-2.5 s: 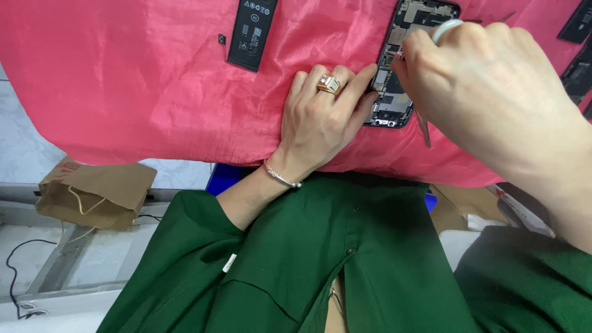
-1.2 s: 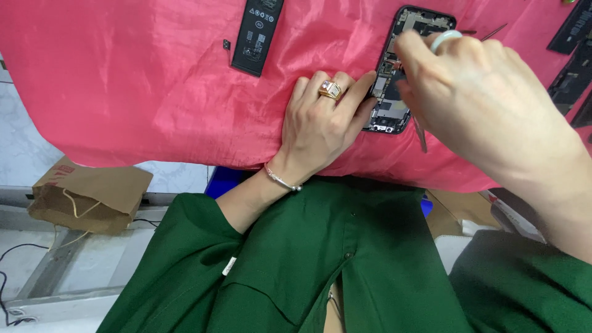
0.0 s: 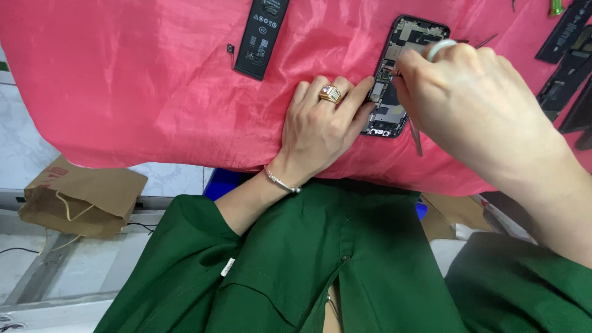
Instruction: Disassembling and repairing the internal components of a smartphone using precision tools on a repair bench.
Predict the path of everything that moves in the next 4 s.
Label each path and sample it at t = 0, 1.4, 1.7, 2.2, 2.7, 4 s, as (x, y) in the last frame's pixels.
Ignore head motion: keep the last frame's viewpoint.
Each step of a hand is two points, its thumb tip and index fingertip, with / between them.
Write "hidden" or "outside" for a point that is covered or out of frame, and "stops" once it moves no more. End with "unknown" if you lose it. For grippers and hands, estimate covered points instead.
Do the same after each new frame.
black precision screwdriver: hidden (403, 75) (408, 71) (398, 74) (463, 80) (427, 88)
copper screwdriver bit: hidden (385, 69) (387, 67) (404, 62) (423, 57) (396, 68)
left hand: (372, 101)/(368, 79) (369, 102)/(366, 80) (368, 100)/(366, 81) (368, 100)/(363, 80) (374, 102)/(372, 79) (384, 95)/(383, 72)
right hand: (407, 66)/(428, 88) (409, 88)/(423, 77) (403, 67)/(440, 98) (404, 63)/(436, 102) (442, 75)/(455, 55) (432, 82)/(431, 64)

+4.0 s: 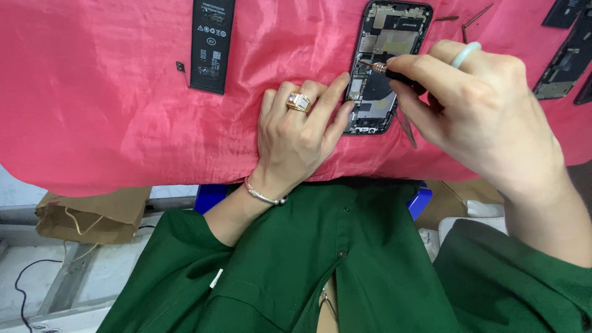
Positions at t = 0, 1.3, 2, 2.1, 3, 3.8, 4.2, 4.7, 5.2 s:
black precision screwdriver: (405, 79) (397, 96) (386, 109) (387, 109) (465, 82) stops
metal tweezers: (406, 127) hidden hidden hidden (410, 128) (407, 72) (397, 72) stops
copper screwdriver bit: (365, 63) hidden (361, 92) (362, 91) (460, 46) stops
left hand: (351, 98)/(345, 74) (365, 92)/(362, 70) (367, 87)/(360, 68) (367, 89)/(362, 68) (370, 101)/(371, 80) (376, 81)/(383, 49) (384, 74)/(384, 46) stops
right hand: (400, 81)/(397, 62) (408, 85)/(401, 56) (403, 78)/(394, 48) (401, 80)/(398, 48) (419, 134)/(428, 127) (431, 57)/(430, 52) (417, 53)/(419, 47) stops

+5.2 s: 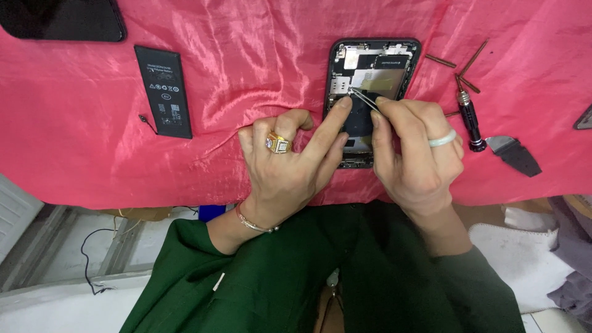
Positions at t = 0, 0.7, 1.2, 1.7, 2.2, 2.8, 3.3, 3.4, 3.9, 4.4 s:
metal tweezers: (376, 108) (389, 111) (390, 106) stops
left hand: (346, 132)/(345, 101) (336, 129)/(344, 101) (325, 129)/(342, 98) (326, 122)/(340, 98) stops
right hand: (379, 111)/(382, 101) (379, 105)/(384, 104) (377, 96)/(377, 101) stops

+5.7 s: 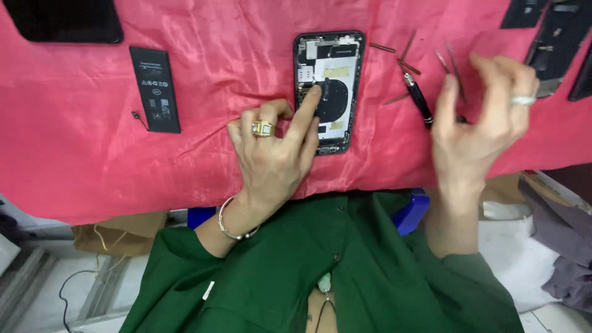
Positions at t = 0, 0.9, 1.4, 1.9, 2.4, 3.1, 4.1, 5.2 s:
black precision screwdriver: (419, 100) (393, 207) (424, 180) (449, 173) (455, 166) (465, 204) (446, 228) (398, 220)
copper screwdriver bit: (401, 68) (385, 123) (377, 147) (403, 119) (392, 70) stops
copper screwdriver bit: (397, 99) (397, 99) (397, 99) (397, 99) (397, 99) (427, 201) (387, 194) hidden
left hand: (312, 115)/(313, 90) (403, 228)/(395, 215) (375, 172)/(390, 184) (432, 145)/(432, 145) (408, 124)/(404, 128) (440, 238)/(455, 246) (404, 236)/(410, 240) (364, 220)/(351, 227)
right hand: (455, 73)/(474, 58) (398, 209)/(381, 204) (421, 182)/(416, 171) (451, 175)/(443, 163) (455, 166)/(448, 158) (458, 209)/(455, 194) (429, 228)/(434, 220) (376, 219)/(379, 212)

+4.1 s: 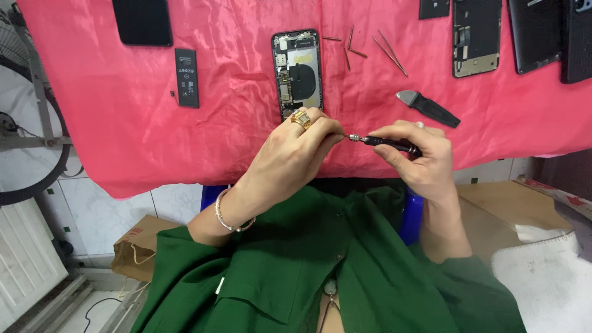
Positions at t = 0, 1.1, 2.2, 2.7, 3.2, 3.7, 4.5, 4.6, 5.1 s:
black precision screwdriver: (385, 143) (348, 145) (314, 56) (308, 54) (303, 52) (286, 55) (286, 62) (289, 63) (304, 58)
copper screwdriver bit: (344, 135) hidden (296, 67) (293, 64) (291, 63) (289, 65) (293, 67) stops
left hand: (337, 133)/(340, 133) (314, 135)/(308, 149) (275, 69)/(271, 53) (274, 70)/(272, 54) (274, 71)/(273, 55) (271, 70)/(271, 57) (264, 76)/(263, 59) (265, 76)/(264, 60) (272, 82)/(266, 62)
right hand: (370, 145)/(371, 135) (331, 147)/(331, 138) (301, 61)/(302, 49) (296, 57)/(299, 47) (293, 55)/(294, 45) (289, 61)/(290, 49) (297, 51)/(305, 56) (297, 55)/(311, 61) (294, 59)/(316, 58)

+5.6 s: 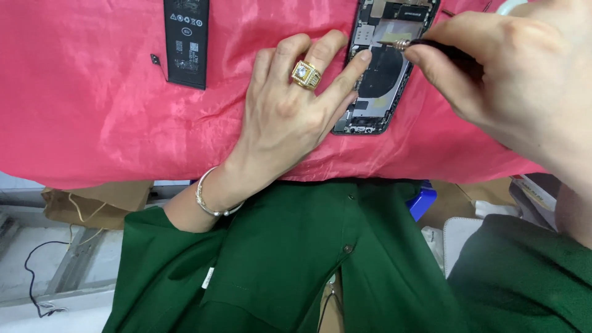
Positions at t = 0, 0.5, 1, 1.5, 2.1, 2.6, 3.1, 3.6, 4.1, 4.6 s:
black precision screwdriver: (440, 50) (495, 137) (490, 164) (500, 131) (493, 137) (505, 135) (499, 148) (488, 147) (492, 177) hidden
copper screwdriver bit: (385, 43) (423, 130) (440, 123) (456, 117) hidden hidden hidden (447, 137) hidden hidden
left hand: (352, 79)/(363, 55) (416, 147)/(415, 92) (463, 158)/(449, 148) (499, 135)/(509, 97) (505, 129)/(498, 122) (498, 137)/(469, 132) (525, 140)/(492, 136) (518, 158)/(517, 115) (548, 196)/(567, 180) (565, 253)/(584, 243)
right hand: (410, 50)/(429, 45) (470, 133)/(465, 119) (469, 160)/(462, 149) (487, 129)/(480, 118) (480, 136)/(467, 125) (498, 133)/(478, 127) (487, 149)/(469, 156) (484, 153)/(466, 139) (512, 180)/(464, 182) (514, 215)/(476, 214)

